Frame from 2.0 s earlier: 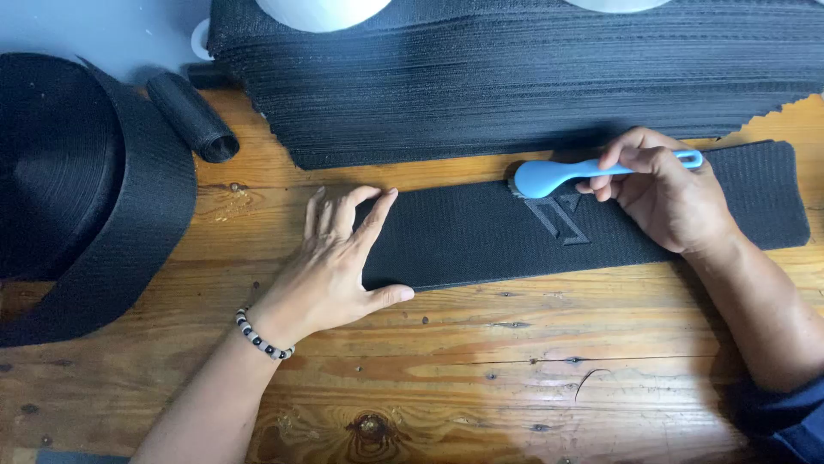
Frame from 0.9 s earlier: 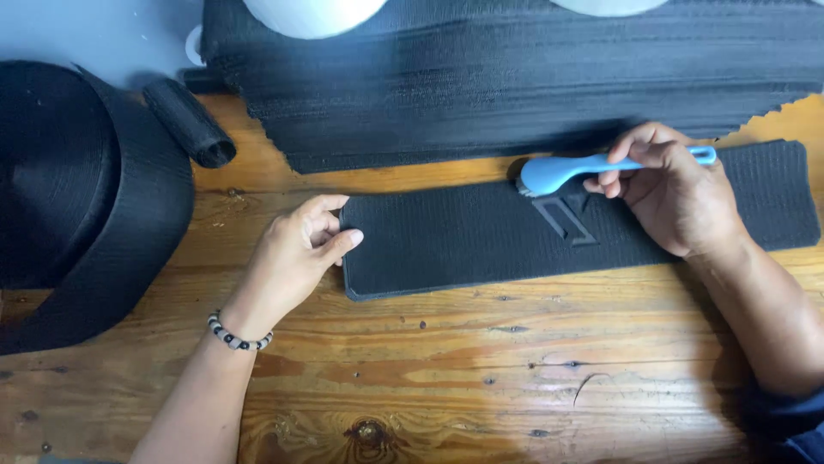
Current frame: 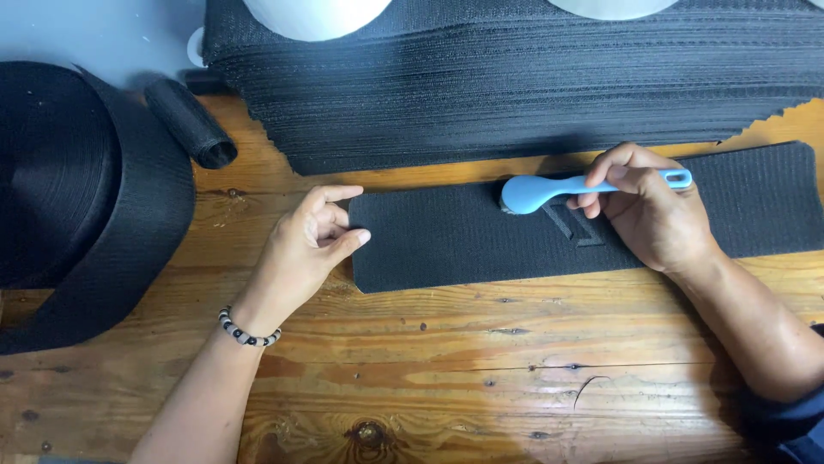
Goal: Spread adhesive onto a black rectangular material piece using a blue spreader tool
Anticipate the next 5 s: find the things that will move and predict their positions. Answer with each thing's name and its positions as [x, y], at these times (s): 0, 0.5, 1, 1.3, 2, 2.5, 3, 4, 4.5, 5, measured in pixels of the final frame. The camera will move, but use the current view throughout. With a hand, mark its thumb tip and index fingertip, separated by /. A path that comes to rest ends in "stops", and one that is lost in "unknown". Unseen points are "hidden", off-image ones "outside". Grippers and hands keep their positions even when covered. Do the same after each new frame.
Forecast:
blue plastic brush: [575, 186] [574, 182] [529, 203] [507, 248] [491, 255] [483, 256] [482, 259] [493, 220] [492, 210] [495, 209]
layered black strip with logo and white backing: [579, 222] [580, 222] [568, 247] [583, 208] [585, 226] [583, 226] [584, 224] [611, 240] stops
left hand: [365, 236]/[360, 195] [360, 236]/[357, 222] [361, 236]/[359, 222] [360, 236]/[358, 223] [361, 235]/[358, 226] [361, 236]/[357, 223] [364, 235]/[357, 222] [369, 257]/[368, 242] [374, 258]/[373, 242] [372, 258]/[375, 236]
right hand: [610, 177]/[596, 183] [609, 173]/[593, 180] [553, 199]/[528, 198] [533, 249]/[504, 248] [525, 272]/[491, 254] [518, 268]/[485, 256] [513, 271]/[482, 259] [514, 242]/[489, 220] [512, 231]/[487, 208] [517, 227]/[488, 211]

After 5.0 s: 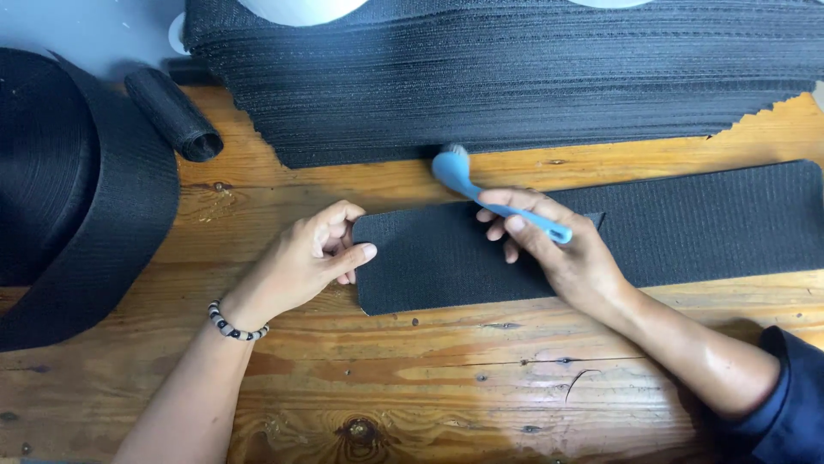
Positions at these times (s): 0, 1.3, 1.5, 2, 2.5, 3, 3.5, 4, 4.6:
blue plastic brush: [489, 202] [460, 245] [458, 246] [479, 243] [576, 179] [666, 161] [615, 176] [511, 185] [664, 179]
layered black strip with logo and white backing: [605, 235] [591, 238] [590, 239] [550, 202] [536, 209] [503, 213] [494, 233] [491, 235] [471, 241]
left hand: [365, 252]/[368, 229] [366, 252]/[369, 225] [365, 243]/[364, 224] [332, 208]/[326, 191] [319, 211]/[312, 202] [289, 208]/[285, 197] [283, 212]/[282, 200] [281, 214]/[281, 193] [264, 218]/[264, 201]
right hand: [511, 220]/[482, 204] [485, 262]/[461, 247] [481, 264]/[455, 249] [502, 253]/[475, 241] [598, 181]/[595, 200] [698, 161]/[666, 157] [647, 196]/[620, 195] [528, 206]/[507, 197] [696, 169]/[696, 204]

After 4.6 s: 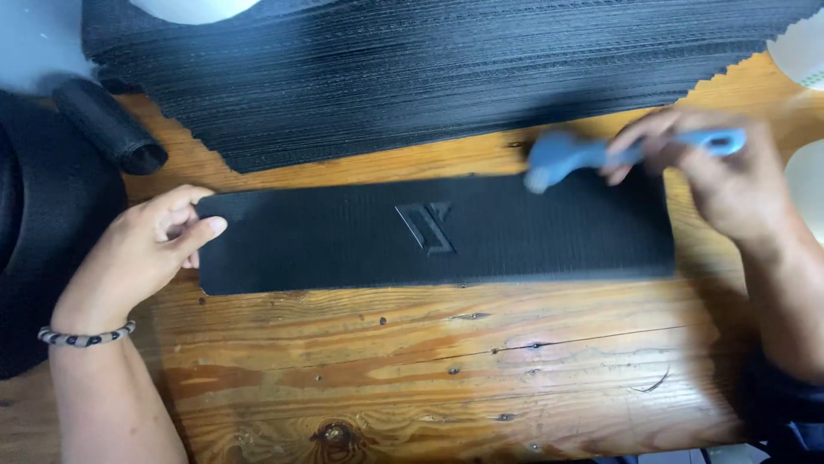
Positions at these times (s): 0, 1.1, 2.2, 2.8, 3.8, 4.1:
blue plastic brush: [618, 152] [739, 143] [704, 92] [704, 92] [704, 92] [722, 139]
layered black strip with logo and white backing: [438, 231] [428, 198] [433, 197] [441, 205] [425, 219] [425, 216]
left hand: [218, 227]/[217, 208] [215, 224]/[208, 209] [210, 216]/[203, 202] [212, 220]/[203, 193] [274, 253]/[271, 191] [281, 259]/[275, 193]
right hand: [647, 140]/[650, 175] outside/[813, 132] [641, 143]/[662, 132] [648, 152]/[673, 131] [601, 245]/[580, 219] [703, 143]/[739, 112]

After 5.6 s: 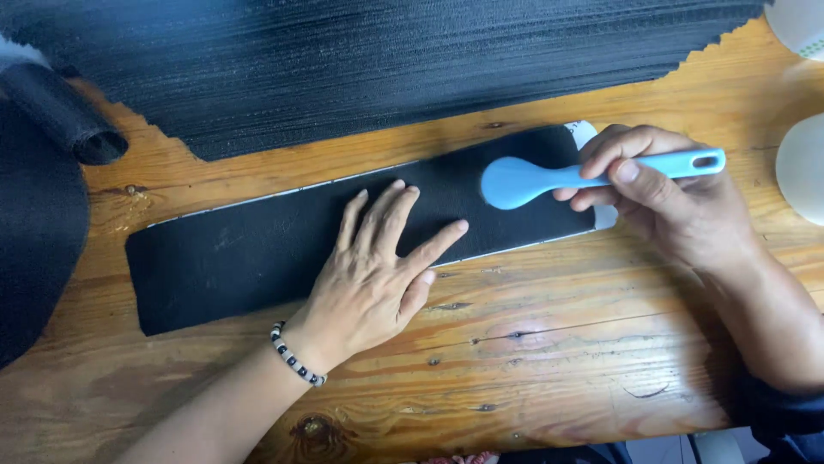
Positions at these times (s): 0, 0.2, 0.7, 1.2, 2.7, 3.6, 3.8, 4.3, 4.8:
blue plastic brush: [582, 175] [577, 274] [543, 227] [568, 168] [553, 200] [540, 203] [525, 237] [534, 212] [534, 195]
left hand: [429, 270]/[464, 226] [436, 266]/[464, 220] [435, 267]/[462, 220] [437, 271]/[461, 223] [426, 256]/[449, 217] stops
right hand: [617, 170]/[589, 174] [578, 259]/[569, 289] [561, 216]/[549, 243] [594, 168]/[575, 187] [574, 224]/[557, 229] [559, 222]/[539, 187] [552, 257]/[518, 228] [555, 230]/[531, 197] [551, 218]/[532, 185]

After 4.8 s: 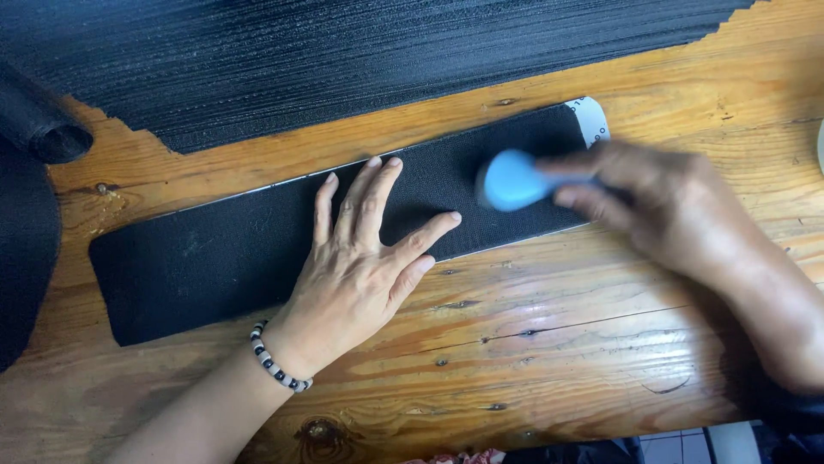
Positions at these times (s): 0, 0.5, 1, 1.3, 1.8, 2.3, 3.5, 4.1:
blue plastic brush: [547, 182] [543, 174] [543, 167] [550, 204] [542, 200] [529, 233] [540, 211] [564, 179]
right hand: [565, 206]/[544, 169] [561, 193]/[541, 161] [562, 190]/[543, 153] [569, 225]/[543, 185] [550, 218]/[528, 184] [543, 246]/[505, 214] [548, 243]/[534, 192] [574, 194]/[564, 163]

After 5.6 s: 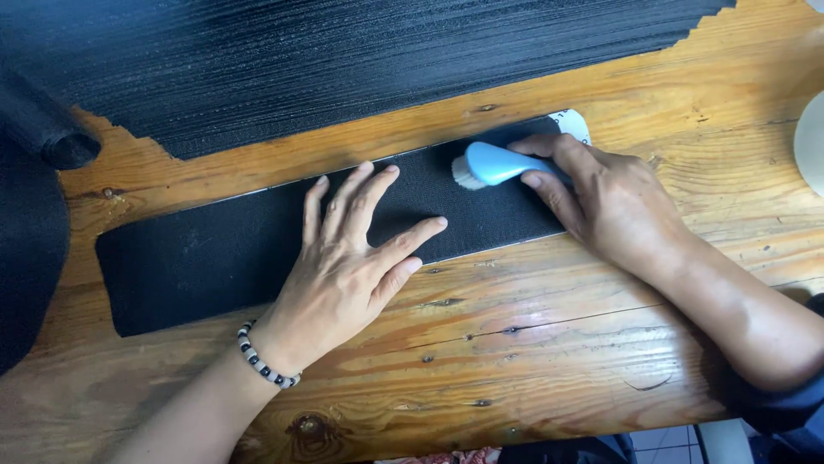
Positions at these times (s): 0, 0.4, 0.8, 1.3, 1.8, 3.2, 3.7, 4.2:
blue plastic brush: [521, 165] [540, 131] [542, 129] [535, 135] [535, 134] [533, 143] [532, 140] [518, 227]
layered black strip with logo and white backing: [342, 224] [338, 230] [337, 232] [340, 229] [338, 225] [338, 227] [347, 263] [333, 218]
left hand: [416, 258]/[443, 220] [434, 263]/[453, 241] [472, 223]/[463, 236] [491, 223]/[479, 242] [458, 227]/[453, 230] [488, 227]/[478, 241] [427, 291]/[428, 222] [403, 247]/[409, 171]
right hand: [529, 182]/[525, 147] [554, 142]/[549, 144] [558, 138]/[545, 149] [554, 143]/[537, 156] [552, 143]/[535, 158] [552, 153]/[534, 163] [552, 149]/[535, 161] [538, 244]/[500, 219]

